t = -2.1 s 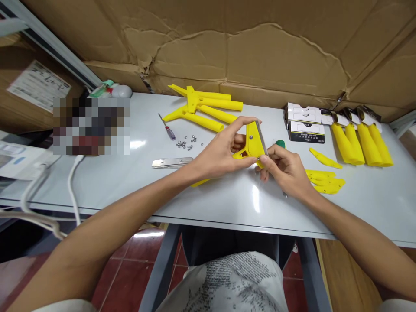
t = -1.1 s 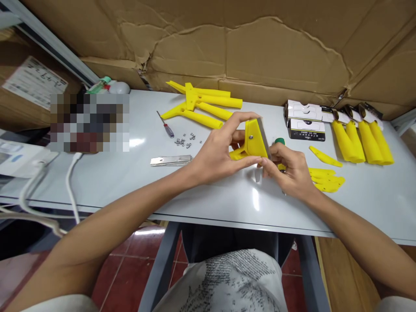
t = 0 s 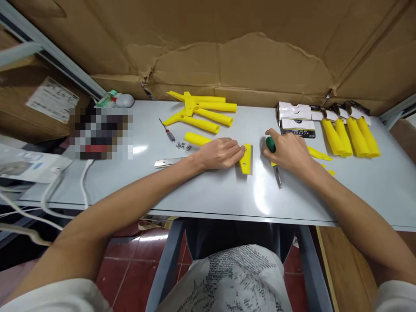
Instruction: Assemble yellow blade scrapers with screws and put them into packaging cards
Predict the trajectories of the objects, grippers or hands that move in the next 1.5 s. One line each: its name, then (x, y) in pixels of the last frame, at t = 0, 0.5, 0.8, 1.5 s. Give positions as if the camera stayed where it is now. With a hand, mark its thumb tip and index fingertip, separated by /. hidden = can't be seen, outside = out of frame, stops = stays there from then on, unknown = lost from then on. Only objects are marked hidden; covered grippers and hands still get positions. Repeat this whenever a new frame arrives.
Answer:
green and yellow screwdriver: (273, 156) (280, 128) (278, 130) (276, 128)
left hand: (242, 149)/(243, 151) (240, 155)/(244, 156) (241, 158)/(244, 159) (241, 159)/(244, 160)
right hand: (267, 147)/(268, 138) (284, 122)/(302, 108) (283, 124)/(301, 108) (272, 125)/(291, 103)

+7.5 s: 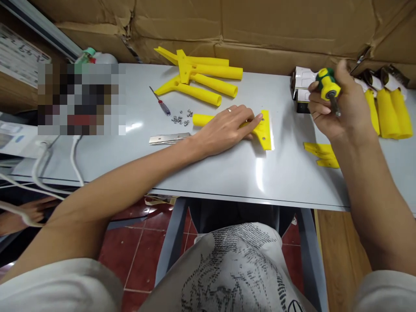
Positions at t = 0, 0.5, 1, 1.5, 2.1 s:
green and yellow screwdriver: hidden (306, 86) (303, 86) (295, 86) (287, 87)
left hand: (251, 133)/(265, 118) (252, 139)/(259, 127) (256, 140)/(258, 131) (256, 138)/(259, 132) (255, 135)/(260, 131)

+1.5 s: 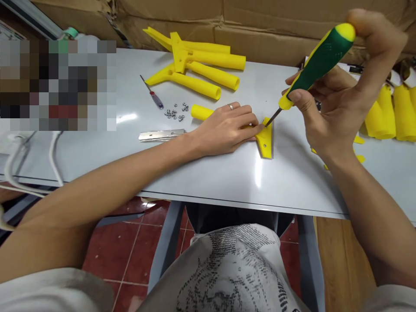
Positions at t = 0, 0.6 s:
green and yellow screwdriver: (308, 77) (300, 77)
right hand: (281, 97)/(342, 19) (278, 107)/(333, 31)

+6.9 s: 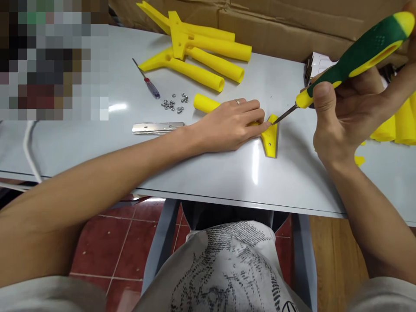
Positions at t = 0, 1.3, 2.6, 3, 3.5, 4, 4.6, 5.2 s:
green and yellow screwdriver: (339, 73) hidden (334, 73) (331, 73) (330, 79) (338, 73) (332, 75) (333, 79)

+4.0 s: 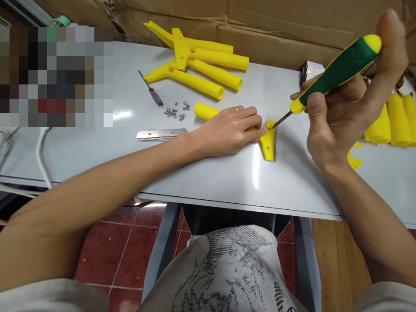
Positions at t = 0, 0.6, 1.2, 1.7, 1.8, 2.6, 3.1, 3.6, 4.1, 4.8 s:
green and yellow screwdriver: (324, 83) (319, 85) (320, 88) (322, 83) (320, 85) stops
right hand: (312, 113)/(392, 19) (307, 117)/(379, 32) (280, 120)/(357, 36) (305, 99)/(385, 6) (310, 102)/(380, 17) (311, 97)/(376, 19) (311, 97)/(377, 17) (315, 100)/(363, 24) (296, 102)/(342, 55) (302, 95)/(350, 57)

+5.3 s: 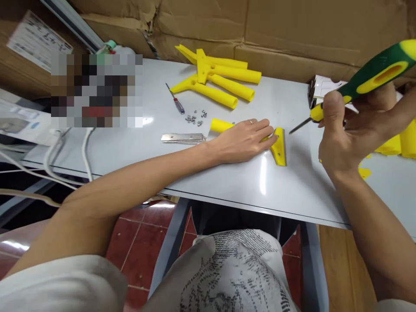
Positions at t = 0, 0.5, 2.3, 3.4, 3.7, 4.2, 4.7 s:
yellow blade scraper: (252, 138) (254, 97) (236, 109) (255, 72) (261, 68) (274, 77) (279, 108)
green and yellow screwdriver: (351, 90) (297, 138) (304, 146) stops
black and white packaging card: (328, 88) (328, 88) hidden (332, 100) (336, 89) (312, 94) (295, 132)
left hand: (266, 139)/(273, 136) (269, 100)/(271, 101) (250, 55)/(243, 79) (222, 42)/(220, 55) (233, 41)/(226, 56) (242, 47)/(230, 60) (262, 79)/(244, 90)
right hand: (324, 107)/(408, 39) (293, 128)/(290, 115) unknown

